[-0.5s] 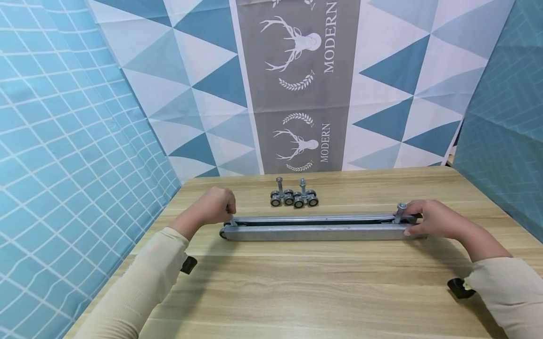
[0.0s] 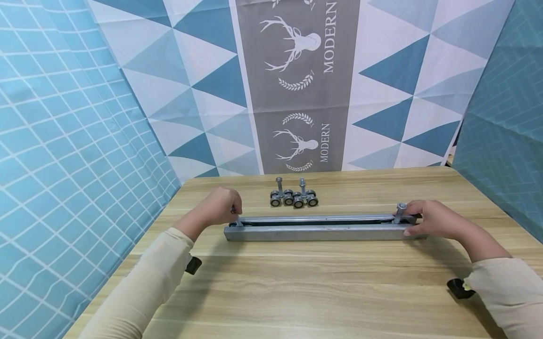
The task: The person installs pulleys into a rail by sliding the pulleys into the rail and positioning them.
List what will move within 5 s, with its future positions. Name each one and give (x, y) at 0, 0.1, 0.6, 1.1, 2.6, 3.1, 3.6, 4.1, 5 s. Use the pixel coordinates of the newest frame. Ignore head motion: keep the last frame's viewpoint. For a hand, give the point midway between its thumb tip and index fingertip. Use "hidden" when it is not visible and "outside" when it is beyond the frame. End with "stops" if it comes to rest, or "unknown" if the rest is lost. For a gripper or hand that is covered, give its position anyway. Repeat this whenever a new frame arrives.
four-wheel metal pulley with bolt: (238, 222) (240, 222) (244, 222) (250, 221) (267, 221) (274, 221) (280, 221) (286, 221) (296, 220)
left hand: (228, 215) (230, 216) (239, 215) (244, 216) (263, 214) (272, 213) (277, 213) (284, 213) (294, 212)

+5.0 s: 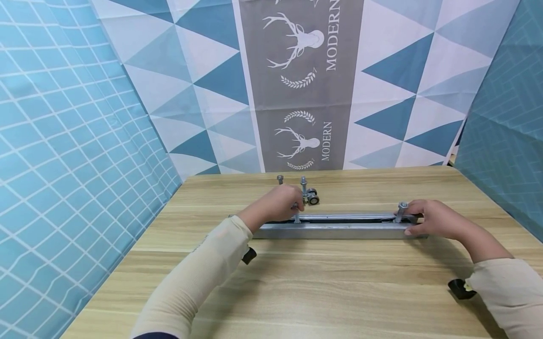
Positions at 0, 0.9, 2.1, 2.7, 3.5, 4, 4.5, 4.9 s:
four-wheel metal pulley with bolt: (297, 218) (305, 219) (320, 219) (327, 219) (335, 219) (341, 219) (347, 218) (346, 219)
left hand: (295, 211) (305, 210) (320, 209) (327, 209) (336, 209) (341, 209) (346, 210) (345, 210)

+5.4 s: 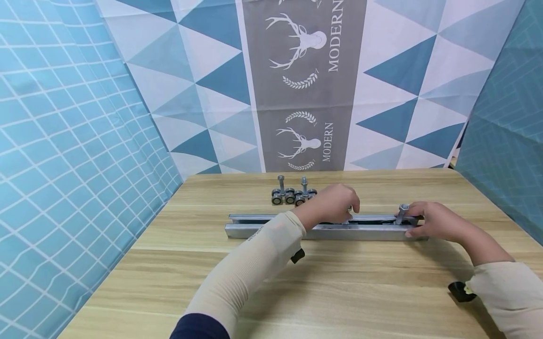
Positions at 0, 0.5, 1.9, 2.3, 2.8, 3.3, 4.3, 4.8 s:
four-wheel metal pulley with bolt: (305, 194) (305, 194) (305, 194) (305, 195) (305, 197) (304, 199) (273, 199) (252, 201)
left hand: (351, 214) (346, 209) (302, 184) (301, 185) (303, 190) (299, 192) (269, 190) (247, 191)

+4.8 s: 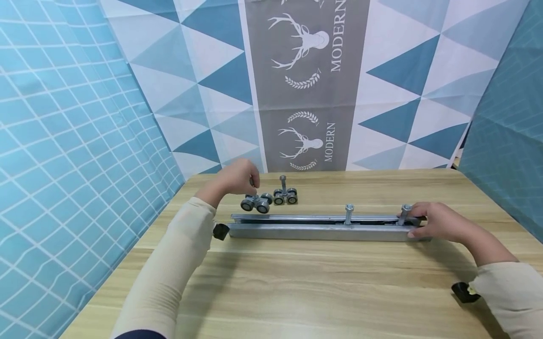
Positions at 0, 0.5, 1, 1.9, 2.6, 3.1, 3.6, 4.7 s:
four-wheel metal pulley with bolt: (255, 201) (230, 208) (214, 218) (212, 224) (218, 223) (223, 224) (229, 224) (242, 221)
left hand: (249, 191) (222, 199) (204, 209) (202, 216) (212, 215) (218, 216) (223, 217) (237, 216)

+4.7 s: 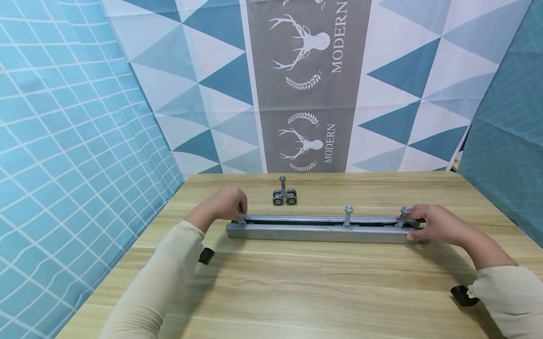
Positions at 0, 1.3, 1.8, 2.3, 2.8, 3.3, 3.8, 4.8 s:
four-wheel metal pulley with bolt: (242, 221) (255, 220) (260, 221) (265, 221) (271, 221) (276, 221) (281, 220) (288, 221)
left hand: (236, 216) (249, 216) (254, 216) (259, 216) (266, 217) (271, 216) (276, 216) (284, 217)

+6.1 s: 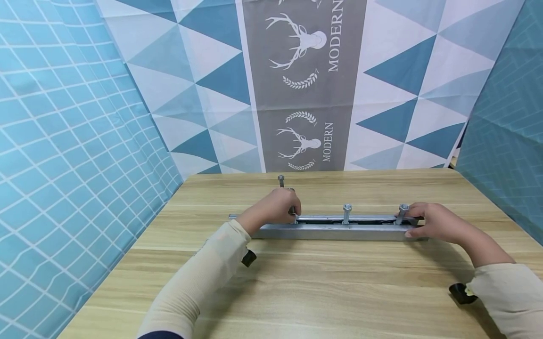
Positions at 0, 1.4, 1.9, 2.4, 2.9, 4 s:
four-wheel metal pulley with bolt: (282, 185) (282, 185) (282, 185) (283, 194) (284, 193) (278, 196)
left hand: (291, 216) (281, 191) (281, 184) (280, 181) (280, 180) (269, 186)

